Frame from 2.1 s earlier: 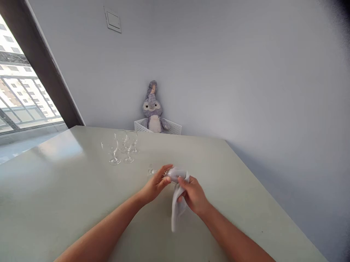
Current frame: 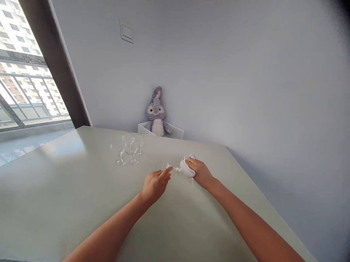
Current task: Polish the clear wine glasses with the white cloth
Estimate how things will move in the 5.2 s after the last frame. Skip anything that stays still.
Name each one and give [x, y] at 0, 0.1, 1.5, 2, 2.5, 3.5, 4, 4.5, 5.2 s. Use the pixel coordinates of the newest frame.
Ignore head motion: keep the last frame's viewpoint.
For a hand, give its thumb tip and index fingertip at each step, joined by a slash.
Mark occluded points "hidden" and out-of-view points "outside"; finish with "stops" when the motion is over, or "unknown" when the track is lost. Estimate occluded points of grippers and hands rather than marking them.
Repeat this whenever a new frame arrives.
white cloth: [186, 168] [187, 171] [168, 208] [177, 173] [181, 185] [168, 198] [168, 198] [171, 186] [169, 185]
clear wine glass: [179, 170] [180, 173] [168, 177] [165, 167] [153, 157] [218, 155] stops
clear wine glass: [133, 151] [133, 151] [133, 151] [133, 151] [133, 151] [133, 151] [132, 152] [153, 156] [163, 162]
left hand: [170, 175]/[174, 167] [173, 178]/[176, 171] [165, 168]/[168, 160] [171, 164]/[161, 155] [162, 158]/[144, 144] [132, 155]/[130, 156] [126, 146]/[131, 149] [153, 153]/[151, 150] [167, 166]/[163, 155]
right hand: [187, 168]/[185, 172] [189, 169]/[187, 174] [170, 192]/[170, 203] [175, 180]/[172, 173] [178, 192]/[180, 186] [214, 159]/[215, 161] [219, 166]/[220, 163] [160, 195]/[163, 198] [167, 172]/[164, 161]

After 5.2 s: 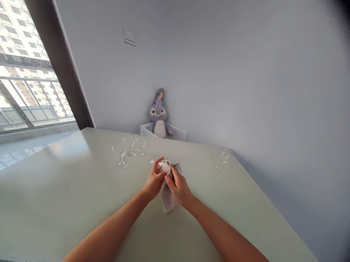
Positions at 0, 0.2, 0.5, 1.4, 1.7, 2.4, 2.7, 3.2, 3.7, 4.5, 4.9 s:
white cloth: [170, 189] [172, 190] [171, 188] [175, 198] [180, 180] [175, 169] [186, 174] [175, 177] [178, 183] [180, 182] [171, 179]
clear wine glass: [163, 166] [167, 167] [166, 167] [169, 171] [179, 171] [171, 174] [182, 178] [179, 167] [177, 166] [166, 173] [157, 165]
left hand: [167, 170]/[164, 158] [169, 171]/[167, 158] [168, 171]/[171, 161] [171, 172]/[175, 167] [172, 175]/[171, 167] [167, 176]/[163, 183] [178, 183]/[173, 183] [171, 177]/[174, 164] [171, 171]/[174, 168] [166, 170]/[163, 161] [158, 163]/[149, 157]
right hand: [166, 176]/[165, 165] [168, 177]/[166, 167] [173, 176]/[169, 175] [175, 180]/[171, 180] [180, 175]/[179, 178] [180, 183]/[175, 173] [188, 165]/[184, 168] [177, 178]/[174, 172] [180, 174]/[175, 179] [180, 172]/[175, 174] [174, 179]/[171, 180]

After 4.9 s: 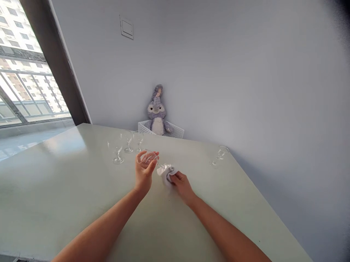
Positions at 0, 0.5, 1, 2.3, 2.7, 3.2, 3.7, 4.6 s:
white cloth: [167, 175] [156, 195] [156, 195] [154, 189] [178, 183] [164, 177] [172, 173] [168, 176]
clear wine glass: [153, 160] [167, 176] [207, 154] [213, 155] stops
clear wine glass: [140, 143] [140, 143] [140, 143] [140, 144] [150, 150] [160, 158] [168, 165] [165, 164]
left hand: [154, 159]/[145, 153] [174, 182]/[165, 162] [164, 168]/[161, 160] [138, 142]/[139, 143] [146, 147]/[150, 147] [161, 161]/[162, 154] [169, 169]/[170, 158] [162, 164]/[168, 159]
right hand: [170, 175]/[167, 176] [170, 176]/[170, 175] [202, 159]/[201, 159] [163, 178]/[171, 186] [180, 161]/[185, 167] [166, 175]/[167, 165] [173, 168]/[170, 174] [168, 171]/[164, 173]

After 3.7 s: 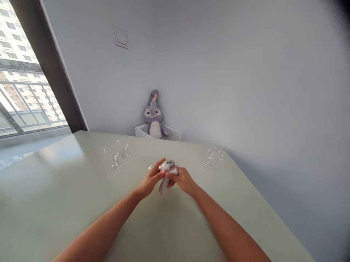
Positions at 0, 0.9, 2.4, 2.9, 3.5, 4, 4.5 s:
white cloth: [167, 175] [164, 179] [174, 176] [176, 158] [176, 164] [169, 169] [169, 162]
clear wine glass: [163, 167] [160, 167] [169, 170] [165, 165] [170, 169] [170, 165] [160, 168]
left hand: [166, 172]/[166, 161] [158, 167]/[164, 162] [163, 173]/[164, 173] [160, 168]/[159, 175] [167, 173]/[167, 173] [163, 175]/[167, 172] [160, 165]/[154, 159]
right hand: [169, 170]/[167, 177] [165, 174]/[161, 176] [174, 179]/[170, 176] [179, 174]/[174, 164] [183, 156]/[179, 158] [169, 171]/[166, 169] [174, 167]/[173, 171]

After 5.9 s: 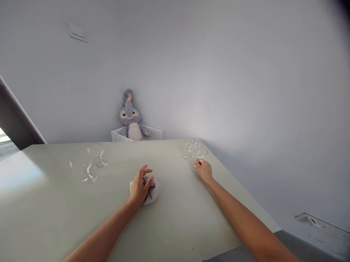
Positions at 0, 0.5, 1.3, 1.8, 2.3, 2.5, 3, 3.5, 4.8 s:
white cloth: [150, 191] [150, 191] [140, 192] [140, 193] [158, 170] [141, 168] [141, 186] [148, 194] [153, 191]
clear wine glass: [85, 170] [85, 170] [85, 168] [105, 163] [125, 169] [129, 169] [138, 172] [146, 180] [151, 180]
left hand: [150, 176]/[147, 166] [134, 169]/[134, 166] [71, 170]/[84, 171] [107, 156]/[110, 156] [132, 168]/[126, 161] [136, 170]/[131, 162] [146, 174]/[144, 164] [148, 175]/[154, 172] [151, 175]/[156, 175]
right hand: [196, 161]/[195, 164] [197, 159]/[198, 161] [147, 186]/[149, 173] [147, 184]/[151, 185] [165, 160]/[163, 161] [149, 170]/[145, 166] [148, 175]/[145, 176] [154, 186]/[151, 187] [157, 184]/[156, 184]

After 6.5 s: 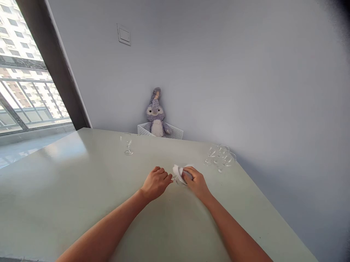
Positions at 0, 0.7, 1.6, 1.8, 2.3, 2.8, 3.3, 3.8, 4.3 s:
white cloth: [180, 174] [180, 176] [181, 175] [180, 174] [177, 205] [178, 195] [179, 186] [174, 190] [173, 196]
clear wine glass: [176, 177] [177, 177] [172, 173] [172, 174] [170, 176] [161, 167] [168, 173] [164, 173] [172, 169]
left hand: [171, 180]/[169, 180] [173, 178]/[174, 179] [172, 176]/[169, 164] [175, 179]/[167, 161] [169, 175]/[175, 169] [160, 163]/[157, 160] [175, 183]/[170, 166] [171, 178]/[165, 162] [168, 172]/[172, 173]
right hand: [183, 173]/[180, 170] [183, 176]/[178, 174] [179, 177]/[178, 177] [177, 179]/[176, 178] [178, 187]/[175, 188] unknown

